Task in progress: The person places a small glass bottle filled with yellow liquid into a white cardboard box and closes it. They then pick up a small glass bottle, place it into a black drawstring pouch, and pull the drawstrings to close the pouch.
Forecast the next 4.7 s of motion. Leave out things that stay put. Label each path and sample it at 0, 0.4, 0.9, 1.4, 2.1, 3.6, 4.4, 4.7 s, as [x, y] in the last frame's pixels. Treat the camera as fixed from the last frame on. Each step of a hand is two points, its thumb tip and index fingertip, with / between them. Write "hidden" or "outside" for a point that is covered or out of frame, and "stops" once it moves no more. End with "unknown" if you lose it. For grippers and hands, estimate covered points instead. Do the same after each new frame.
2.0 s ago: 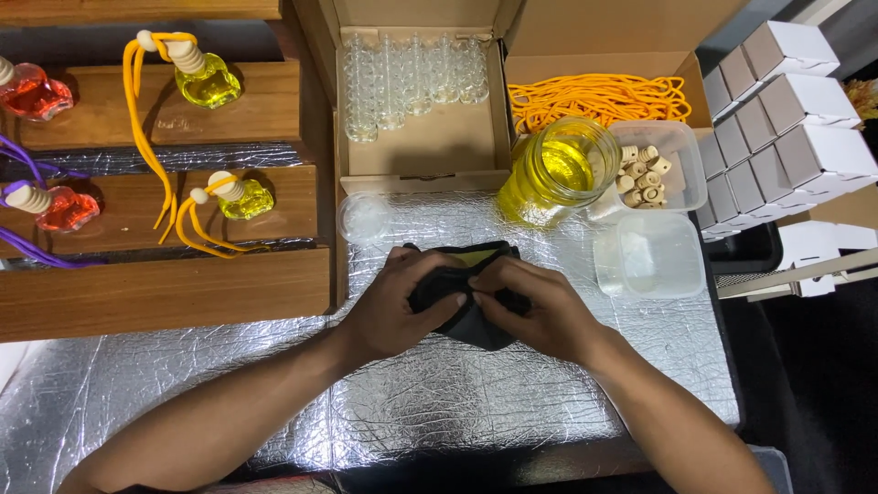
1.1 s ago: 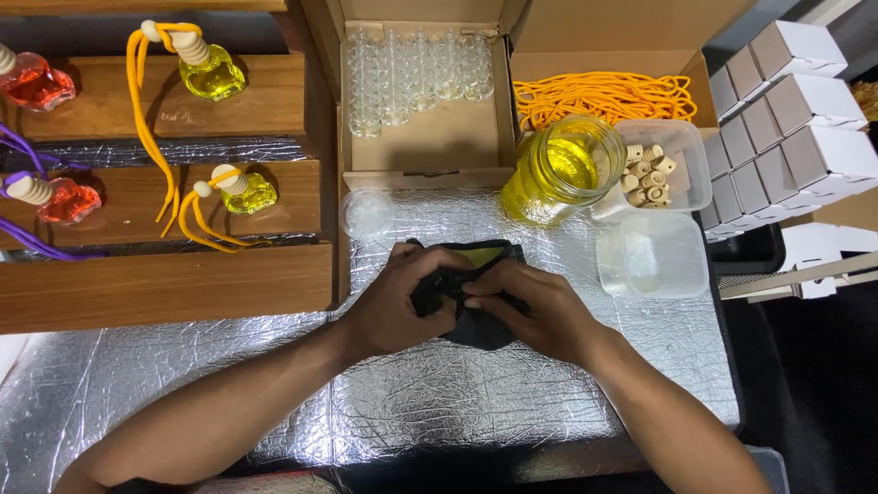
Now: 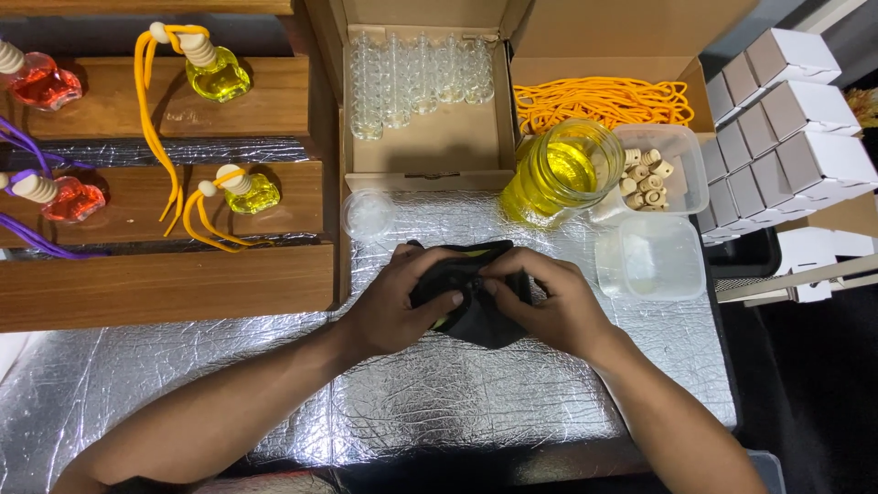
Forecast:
small clear glass bottle: [471, 285] [475, 282] [472, 284] [472, 281] [475, 289] [471, 262] [465, 267] [464, 264]
left hand: [460, 295]/[469, 265] [462, 300]/[466, 260] [462, 310]/[462, 265] [451, 287]/[460, 254] [455, 298]/[452, 257] [452, 274]/[443, 240] [459, 280]/[454, 239] [443, 264]/[456, 241]
right hand: [489, 285]/[482, 276] [495, 276]/[484, 265] [493, 278]/[483, 268] [496, 272]/[487, 262] [495, 277]/[496, 267] [498, 263]/[496, 247] [487, 271]/[482, 255] [485, 274]/[482, 258]

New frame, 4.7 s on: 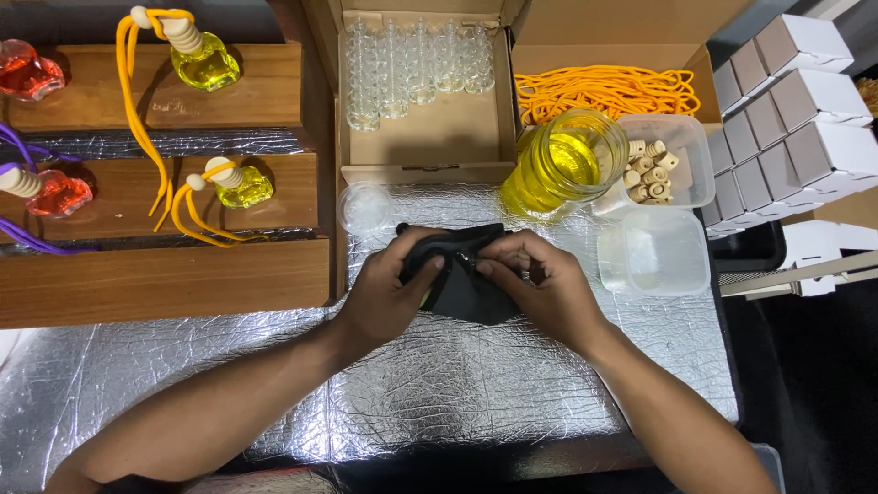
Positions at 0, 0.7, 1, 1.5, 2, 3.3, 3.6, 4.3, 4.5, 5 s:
left hand: [442, 260]/[456, 236] [461, 282]/[455, 251] [451, 270]/[454, 238] [462, 285]/[459, 249] [459, 280]/[460, 243] [448, 276]/[456, 231] [446, 275]/[462, 254] [460, 293]/[462, 275] [467, 300]/[466, 270] [471, 295]/[468, 273]
right hand: [485, 270]/[482, 254] [483, 280]/[475, 262] [487, 270]/[482, 250] [480, 278]/[476, 257] [479, 283]/[477, 263] [485, 273]/[487, 254] [495, 270]/[497, 251] [486, 286]/[487, 272] stops

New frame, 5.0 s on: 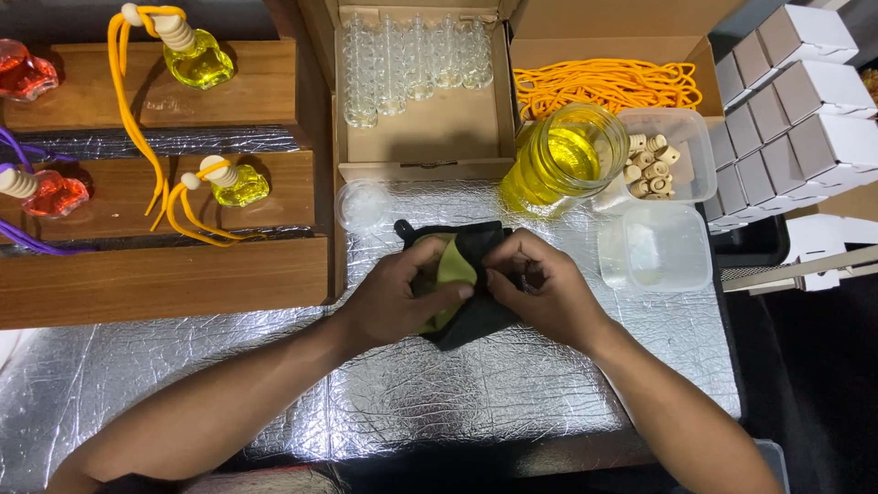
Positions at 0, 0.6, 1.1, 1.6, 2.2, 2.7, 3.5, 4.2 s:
left hand: [469, 292]/[467, 270] [460, 279]/[460, 264] [459, 285]/[456, 275] [441, 263]/[448, 282] [453, 265]/[458, 278] [451, 289]/[457, 273] [461, 282]/[466, 272] [448, 270]/[460, 268]

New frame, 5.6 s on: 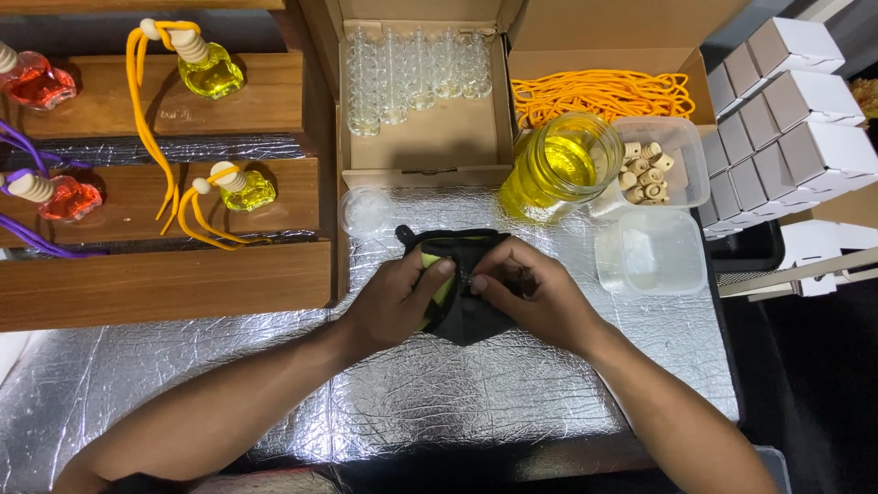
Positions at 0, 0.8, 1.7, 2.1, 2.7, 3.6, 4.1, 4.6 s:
small clear glass bottle: [465, 280] [469, 265] [464, 266] [462, 266] [466, 266] [464, 268] [469, 261] [467, 259]
left hand: [444, 261]/[446, 285] [442, 270]/[458, 266] [456, 292]/[460, 264] [468, 291]/[470, 256] [462, 286]/[465, 252] [435, 265]/[459, 266] [443, 263]/[458, 257] [454, 278]/[461, 270]
right hand: [477, 283]/[476, 274] [491, 268]/[491, 254] [483, 275]/[477, 263] [481, 282]/[470, 279] [490, 268]/[484, 259] [480, 271]/[472, 260] [486, 265]/[482, 252] [481, 266]/[475, 252]

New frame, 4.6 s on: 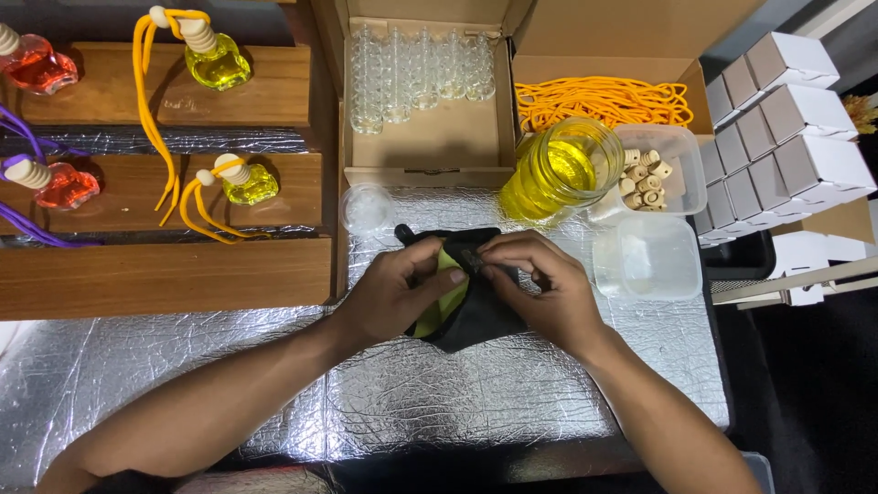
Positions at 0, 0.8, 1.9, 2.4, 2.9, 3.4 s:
small clear glass bottle: [471, 259] [476, 264] [473, 270] [472, 271] [478, 268] [467, 277]
left hand: [456, 278]/[463, 270] [450, 268]/[461, 273] [462, 287]/[457, 282] [466, 300]/[460, 282] [469, 296]/[465, 282] [443, 262]/[449, 276]
right hand: [483, 266]/[479, 253] [490, 270]/[491, 253] [487, 281]/[485, 264] [485, 279]/[481, 264] [493, 277]/[489, 262] [484, 284]/[484, 268]

